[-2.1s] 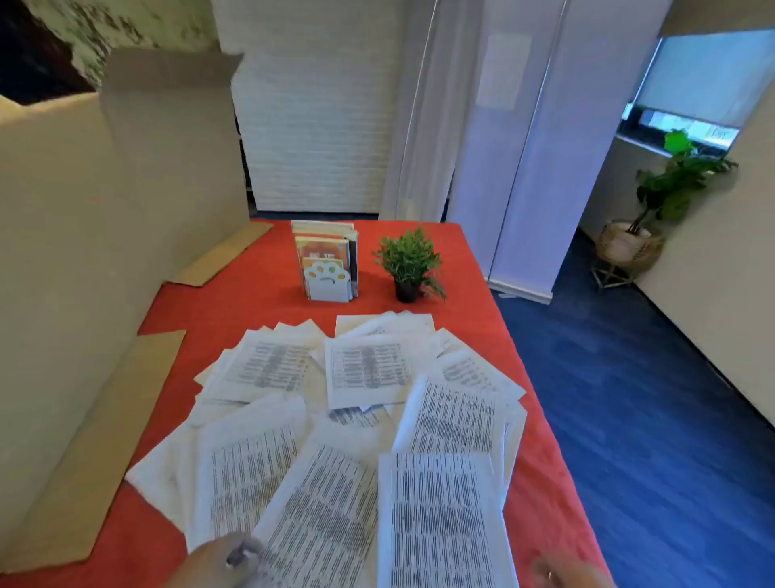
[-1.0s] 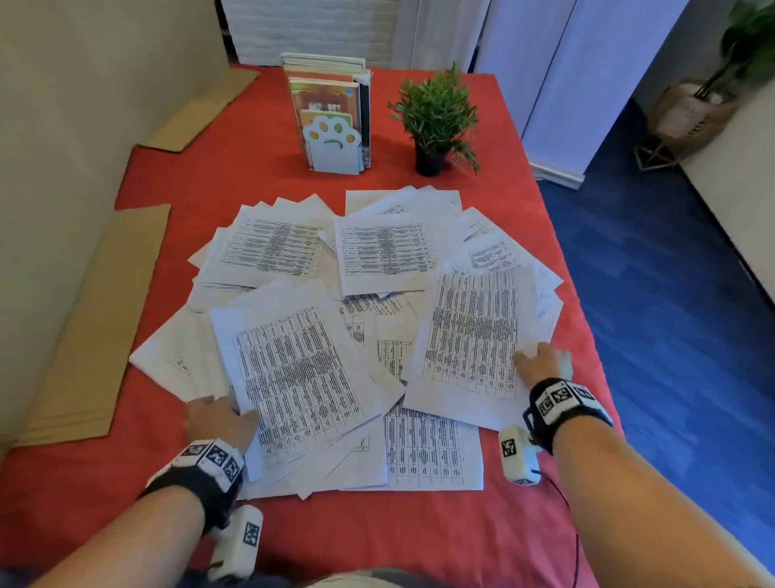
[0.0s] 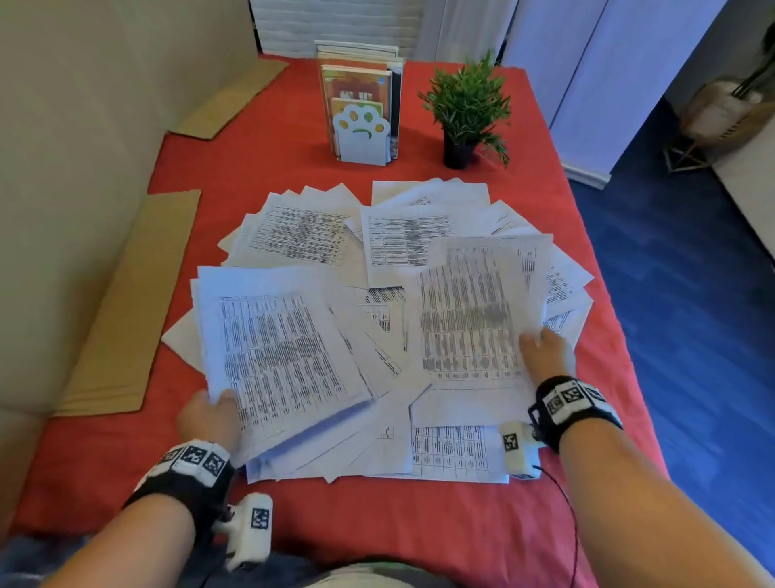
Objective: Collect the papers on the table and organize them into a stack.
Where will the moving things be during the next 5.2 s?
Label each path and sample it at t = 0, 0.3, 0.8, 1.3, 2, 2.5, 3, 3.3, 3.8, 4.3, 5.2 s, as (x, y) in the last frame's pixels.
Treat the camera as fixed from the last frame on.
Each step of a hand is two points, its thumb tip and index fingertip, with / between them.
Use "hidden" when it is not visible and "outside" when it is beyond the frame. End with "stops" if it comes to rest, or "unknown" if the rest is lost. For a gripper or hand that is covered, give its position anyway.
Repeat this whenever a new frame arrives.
thick stack of printed papers: (285, 360) (309, 361) (273, 352) (368, 393) (362, 395) (341, 359) (349, 352) (370, 381) (382, 379) (366, 381) (342, 375)
left hand: (226, 392)/(225, 403) (268, 392)/(267, 413) (214, 390)/(185, 362) (280, 391)/(270, 396) (274, 407)/(249, 360) (228, 389)/(229, 377) (285, 387)/(294, 363) (324, 394)/(297, 354) (339, 383)/(336, 373) (320, 355)/(306, 366) (258, 408)/(267, 391)
right hand: (529, 335)/(528, 345) (512, 354)/(516, 375) (536, 324)/(533, 335) (478, 392)/(483, 388) (452, 393)/(452, 396) (477, 353)/(473, 356) (453, 361)/(446, 367) (450, 372)/(434, 373) (472, 362)/(468, 336) (455, 444)/(445, 456) (565, 390)/(546, 364)

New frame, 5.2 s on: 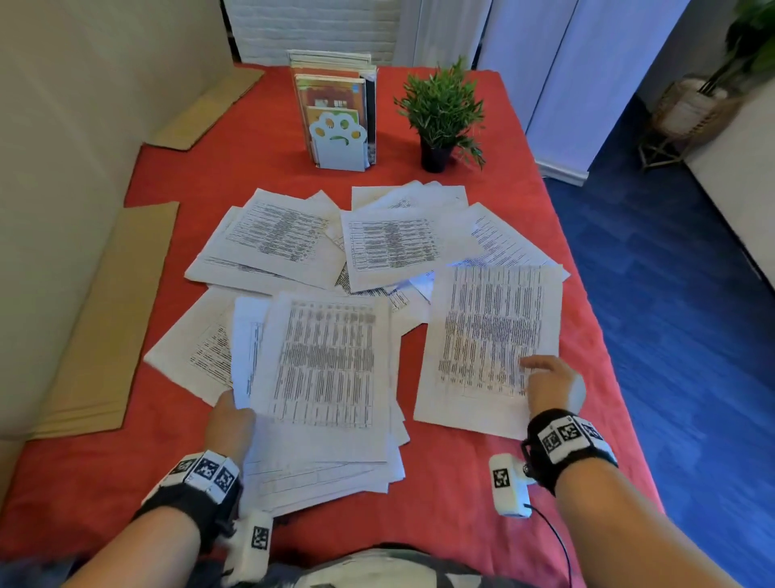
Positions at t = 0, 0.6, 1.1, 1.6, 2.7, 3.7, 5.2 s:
thick stack of printed papers: (325, 382) (367, 391) (363, 371) (380, 329) (368, 322) (358, 317) (244, 353)
left hand: (241, 419)/(251, 401) (296, 387)/(287, 374) (305, 395)/(295, 354) (344, 349)/(314, 302) (327, 356)/(306, 297) (324, 342)/(319, 328) (219, 400)/(211, 382)
right hand: (543, 386)/(524, 361) (441, 406)/(439, 361) (416, 396)/(417, 353) (447, 365)/(449, 311) (426, 342)/(424, 296) (406, 342)/(406, 322) (425, 299)/(440, 272)

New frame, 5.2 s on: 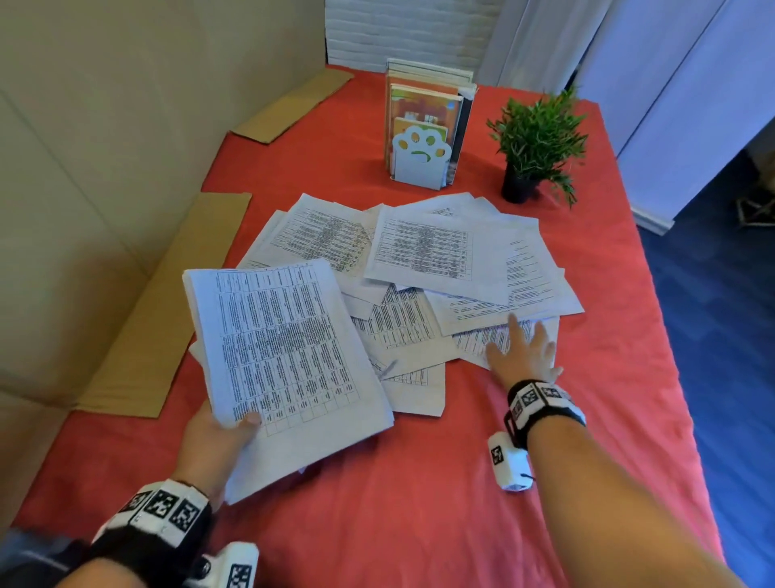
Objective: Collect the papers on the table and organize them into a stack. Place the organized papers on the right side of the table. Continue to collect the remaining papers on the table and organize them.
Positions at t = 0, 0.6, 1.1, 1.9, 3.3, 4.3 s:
thick stack of printed papers: (288, 364) (331, 367) (508, 335) (602, 368) stops
bundle of printed papers: (434, 252) (434, 252) (434, 252) (434, 252) (352, 375) (402, 396)
left hand: (257, 416)/(252, 394) (294, 412)/(288, 393) (400, 381)/(379, 354) (237, 427)/(174, 415) (266, 382)/(270, 376) (320, 348)/(333, 331)
right hand: (490, 346)/(510, 317) (431, 386)/(432, 368) (584, 397)/(582, 386) (506, 353)/(505, 329) (405, 399)/(415, 359) (434, 387)/(436, 357)

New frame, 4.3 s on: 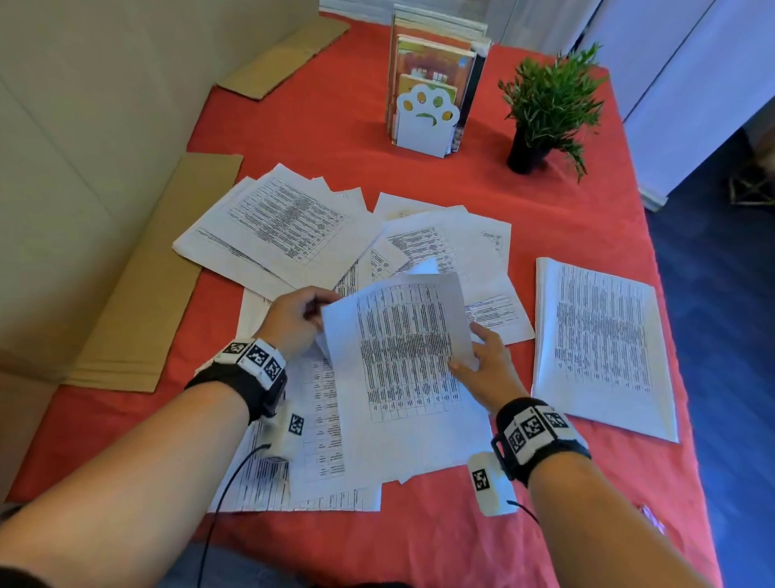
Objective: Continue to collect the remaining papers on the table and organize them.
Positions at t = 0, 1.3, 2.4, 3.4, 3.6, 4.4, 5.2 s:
bundle of printed papers: (406, 370) (448, 341) (401, 406) (412, 423) (373, 447) (407, 392) (386, 392)
left hand: (325, 321)/(339, 304) (206, 298)/(209, 265) (323, 418)/(330, 382) (258, 409)/(247, 416) (262, 450)/(250, 464) (280, 345)/(249, 319) (291, 407)/(300, 352)
right hand: (443, 362)/(445, 333) (500, 349)/(496, 357) (455, 384)/(457, 377) (461, 406)/(456, 399) (429, 406)/(426, 410) (455, 392)/(456, 366) (447, 383)/(439, 379)

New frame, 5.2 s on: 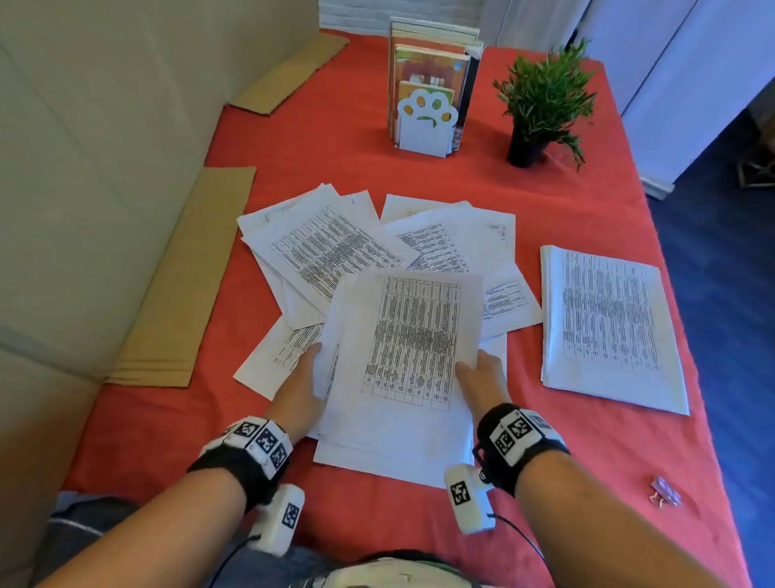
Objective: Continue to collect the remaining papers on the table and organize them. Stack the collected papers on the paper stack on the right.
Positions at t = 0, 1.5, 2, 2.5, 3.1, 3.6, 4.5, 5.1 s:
bundle of printed papers: (402, 367) (446, 366) (400, 364) (424, 393) (433, 385) (476, 336) (453, 330) (432, 287)
left hand: (314, 394)/(320, 344) (178, 330)/(194, 299) (308, 374)/(308, 332) (376, 359)/(353, 343) (369, 372)/(373, 348) (407, 354)/(404, 316) (411, 329)/(417, 319) (406, 318)/(405, 300)
right hand: (459, 366)/(452, 364) (504, 364)/(495, 356) (490, 350)/(483, 364) (505, 369)/(499, 379) (498, 392)/(489, 376) (539, 369)/(562, 311) (522, 363)/(520, 337) (526, 336)/(519, 326)

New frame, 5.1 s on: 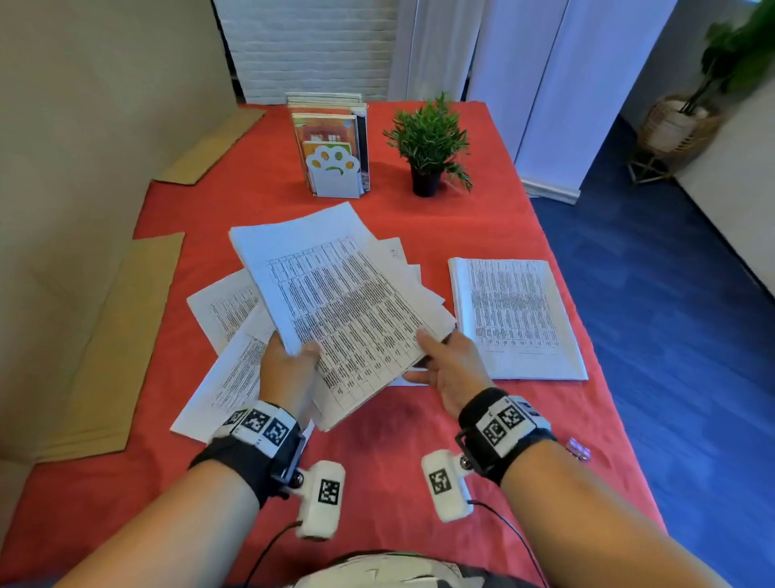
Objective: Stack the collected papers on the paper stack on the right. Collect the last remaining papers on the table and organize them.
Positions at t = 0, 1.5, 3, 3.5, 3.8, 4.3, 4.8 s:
bundle of printed papers: (341, 309) (516, 314) stops
thin bunch of printed sheets: (242, 346) (315, 335) (291, 403) (197, 400) (235, 404) (310, 402) (313, 410)
left hand: (313, 338)/(312, 323) (253, 410)/(211, 369) (247, 418)/(209, 375) (131, 430)/(125, 410) (200, 412)/(185, 406) (213, 388)/(210, 380) (250, 419)/(230, 402)
right hand: (417, 334)/(413, 327) (392, 350)/(393, 330) (418, 328)/(430, 302) (442, 331)/(437, 320) (409, 313)/(405, 328) (387, 337)/(376, 325) (414, 384)/(407, 363)

